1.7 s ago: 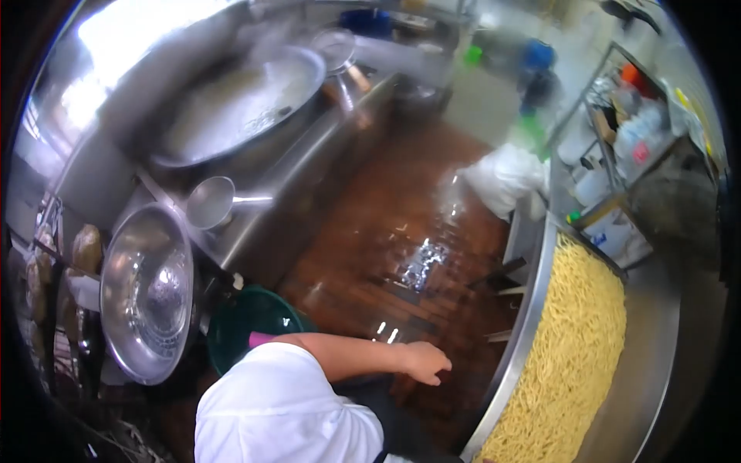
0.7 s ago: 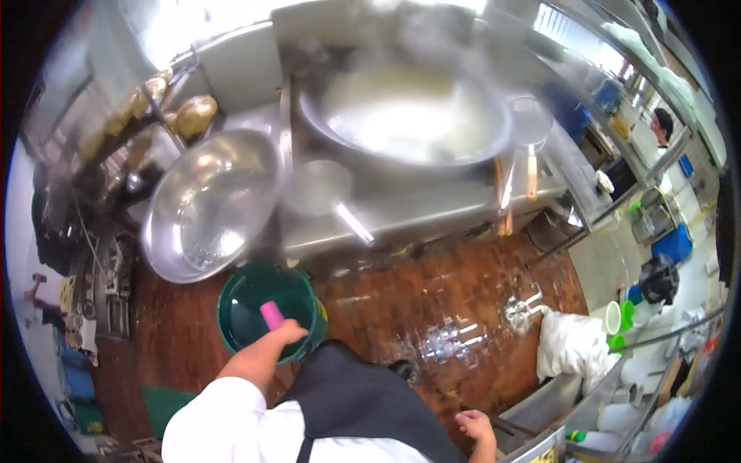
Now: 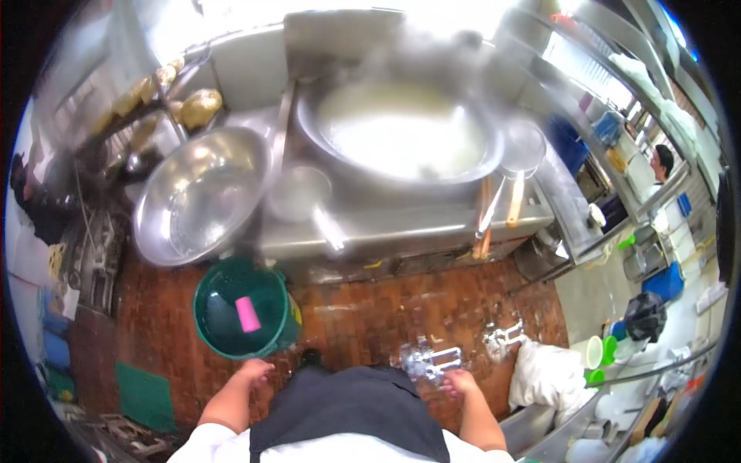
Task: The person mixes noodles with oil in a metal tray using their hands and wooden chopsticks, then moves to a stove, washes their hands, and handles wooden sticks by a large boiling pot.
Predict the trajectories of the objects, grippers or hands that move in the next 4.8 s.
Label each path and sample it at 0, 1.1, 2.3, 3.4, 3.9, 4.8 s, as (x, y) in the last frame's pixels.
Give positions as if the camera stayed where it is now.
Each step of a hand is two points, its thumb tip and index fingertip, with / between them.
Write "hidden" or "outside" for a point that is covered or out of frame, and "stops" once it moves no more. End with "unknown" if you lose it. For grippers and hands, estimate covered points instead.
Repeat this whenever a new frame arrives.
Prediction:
left hand: (273, 366)/(270, 371) (289, 363)/(285, 368) (288, 369)/(283, 372) (290, 372)/(286, 373) (290, 369)/(285, 373) (289, 364)/(284, 370)
right hand: (444, 372)/(445, 375) (448, 395)/(449, 399) (448, 396)/(449, 400) (444, 398)/(445, 401) stops

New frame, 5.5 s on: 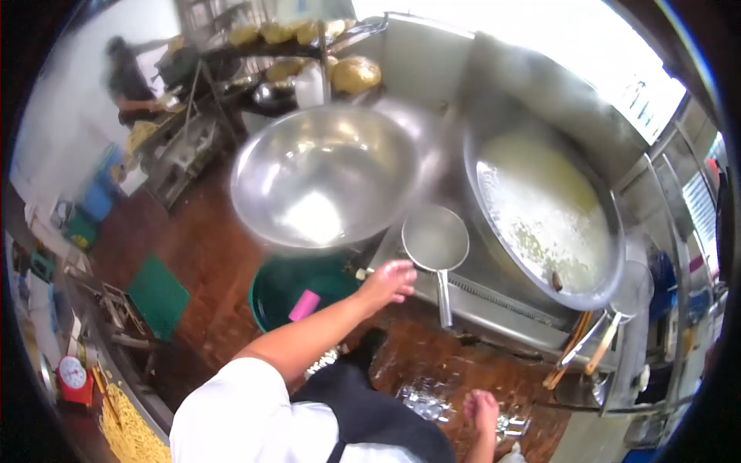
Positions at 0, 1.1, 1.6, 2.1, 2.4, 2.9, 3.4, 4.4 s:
steel long-handled dipper pot: (437, 242) (437, 242) (437, 242) (433, 244) (437, 232) (461, 239) (451, 226) (441, 242)
left hand: (411, 273)/(410, 266) (439, 208)/(438, 219) (422, 233)/(430, 237) (451, 232)/(448, 237) (399, 228)/(399, 229) (345, 315)/(336, 310) (299, 333)/(295, 334) (343, 318)/(336, 320)
right hand: (476, 391)/(474, 393) (434, 212)/(426, 225) (433, 228)/(428, 235) (443, 283)/(436, 285) (441, 278)/(438, 275) (438, 289)/(442, 286) (440, 291)/(448, 284) (454, 422)/(454, 425)

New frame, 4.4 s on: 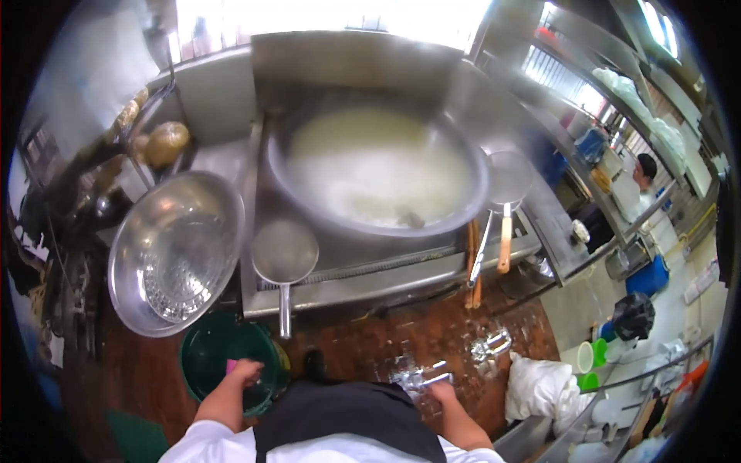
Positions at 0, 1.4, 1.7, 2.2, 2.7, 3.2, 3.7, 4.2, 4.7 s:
left hand: (262, 363)/(259, 368) (278, 399)/(275, 399) (278, 393)/(275, 396) (273, 400)/(271, 403) (273, 403)/(271, 407) (276, 397)/(273, 402) (278, 398)/(272, 406) stops
right hand: (422, 384)/(427, 385) (419, 406)/(421, 415) (422, 409)/(423, 417) (418, 401)/(421, 407) (419, 402)/(421, 408) (421, 405)/(425, 411) (421, 405)/(427, 402) (425, 397)/(428, 396) (422, 402)/(426, 403)

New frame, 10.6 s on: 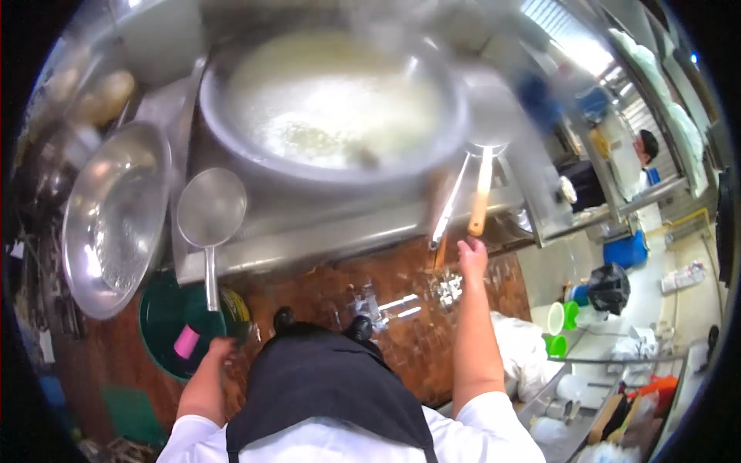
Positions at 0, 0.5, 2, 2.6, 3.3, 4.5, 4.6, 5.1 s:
long wooden stick: (445, 222) (446, 228) (446, 317) (465, 337) (429, 339) (429, 325) (428, 325) (423, 330)
long wooden stick: (437, 210) (437, 210) (437, 210) (422, 205) (411, 209) stops
metal tongs: (449, 203) (449, 203) (394, 189) (413, 223) stops
left hand: (238, 338)/(239, 343) (327, 313)/(320, 316) (374, 204)/(365, 204) (382, 236)/(379, 235) (332, 297)/(330, 295) (299, 336)/(295, 340) (302, 339)/(296, 342) (304, 340)/(296, 339)
right hand: (458, 239)/(463, 236) (446, 235)/(440, 235) (447, 403)/(447, 407) (451, 402)/(446, 408) (444, 409)/(446, 417) (439, 376)/(440, 376) (438, 375)/(439, 375) (429, 382)/(431, 383)

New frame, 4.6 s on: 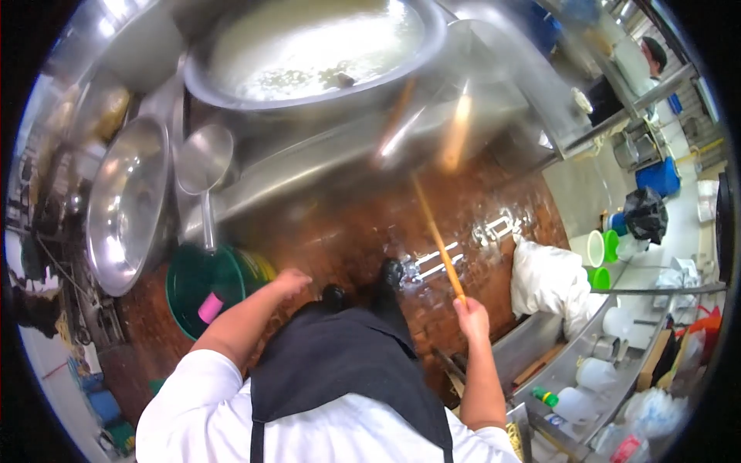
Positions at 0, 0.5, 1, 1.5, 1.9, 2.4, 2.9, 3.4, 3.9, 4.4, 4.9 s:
long wooden stick: (440, 242) (438, 252) (461, 237) (495, 233) (441, 239) (435, 239) (444, 241) (439, 246) (500, 262) (437, 216) (397, 119)
left hand: (310, 276)/(307, 281) (312, 276)/(306, 278) (312, 278)/(306, 282) (313, 277)/(309, 278) (305, 274)/(299, 277) (306, 277)/(301, 280) (306, 275)/(301, 277) (305, 276)/(300, 278) (312, 270)/(309, 271) (351, 176)/(355, 179) (310, 159)/(301, 148)
right hand: (458, 301)/(462, 301) (452, 312)/(456, 315) (466, 308)/(463, 314) (491, 303)/(486, 309) (457, 301)/(457, 307) (453, 300)/(454, 305) (459, 300)/(461, 307) (458, 308)/(460, 314) (495, 310)/(486, 311) (448, 218)/(426, 221) (419, 154)/(431, 150)

